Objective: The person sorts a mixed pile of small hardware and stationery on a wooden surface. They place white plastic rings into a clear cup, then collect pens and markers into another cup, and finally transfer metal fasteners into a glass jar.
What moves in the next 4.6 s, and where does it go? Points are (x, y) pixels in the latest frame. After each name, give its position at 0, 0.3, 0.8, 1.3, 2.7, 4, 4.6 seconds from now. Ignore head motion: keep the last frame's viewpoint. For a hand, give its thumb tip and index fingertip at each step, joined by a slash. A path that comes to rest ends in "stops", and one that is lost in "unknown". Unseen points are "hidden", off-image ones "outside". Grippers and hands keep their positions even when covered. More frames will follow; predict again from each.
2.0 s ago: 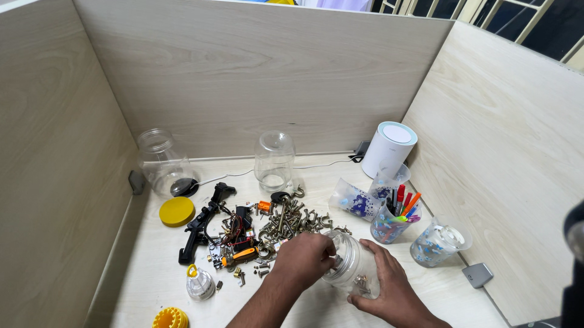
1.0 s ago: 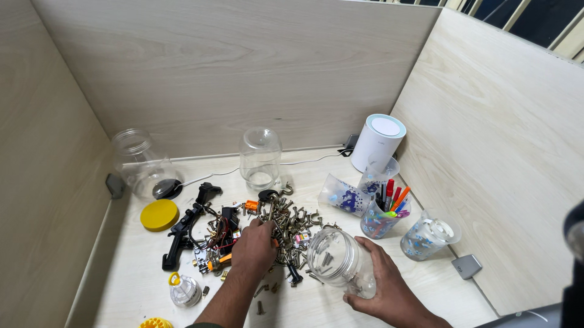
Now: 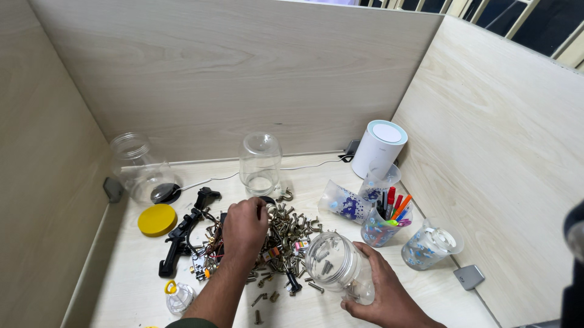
long brownish bolt: hidden (264, 216) (318, 257) hidden hidden hidden hidden
left hand: (264, 207)/(263, 208) (262, 189)/(259, 194) (318, 231)/(312, 239) (284, 239)/(284, 240) (327, 245)/(323, 236) (274, 254)/(276, 236) (271, 250)/(275, 239)

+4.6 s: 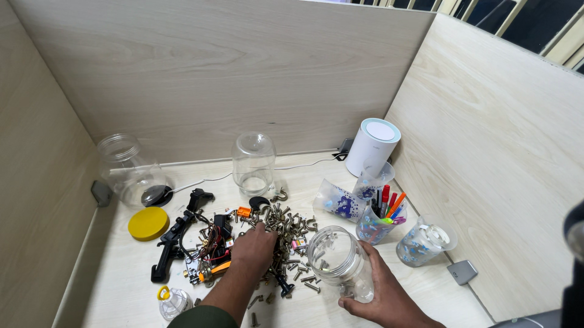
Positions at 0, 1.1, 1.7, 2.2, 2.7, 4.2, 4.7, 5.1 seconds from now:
dark hex-head bolt: hidden (299, 223) (328, 243) (334, 263) hidden hidden hidden hidden
left hand: (265, 253)/(269, 241) (288, 219)/(288, 205) (319, 231)/(320, 232) (285, 221)/(287, 227) (284, 249)/(287, 242) (322, 238)/(323, 231) (328, 246)/(325, 240) (272, 222)/(272, 219)

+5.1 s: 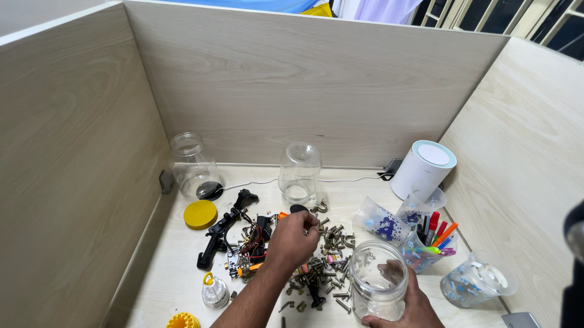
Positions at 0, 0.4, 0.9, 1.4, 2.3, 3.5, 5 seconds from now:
clear open jar: (378, 282) (379, 283) (383, 287) (380, 284) (358, 283) (278, 290) (272, 305)
left hand: (315, 229)/(314, 226) (308, 250)/(303, 236) (317, 250)/(319, 220) (306, 230)/(310, 229) (358, 259)/(355, 243) (306, 315)/(257, 241) outside/(253, 264)
right hand: (365, 316)/(392, 258) (370, 316)/(391, 259) (384, 299)/(394, 266) (374, 310)/(389, 260) (341, 322)/(360, 256) (370, 261)/(362, 249) (335, 246)/(323, 231)

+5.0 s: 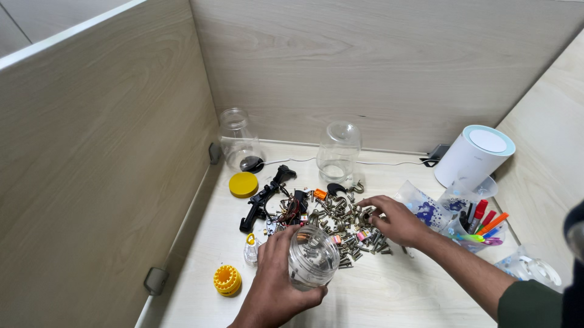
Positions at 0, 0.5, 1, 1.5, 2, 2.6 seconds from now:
thin silver screw: hidden hidden (376, 210) (339, 241) (347, 237) hidden
right hand: (372, 220)/(361, 206) (370, 226)/(361, 219) (380, 216)/(379, 206) (345, 238)/(341, 230) (356, 240)/(353, 233) (384, 237)/(369, 222)

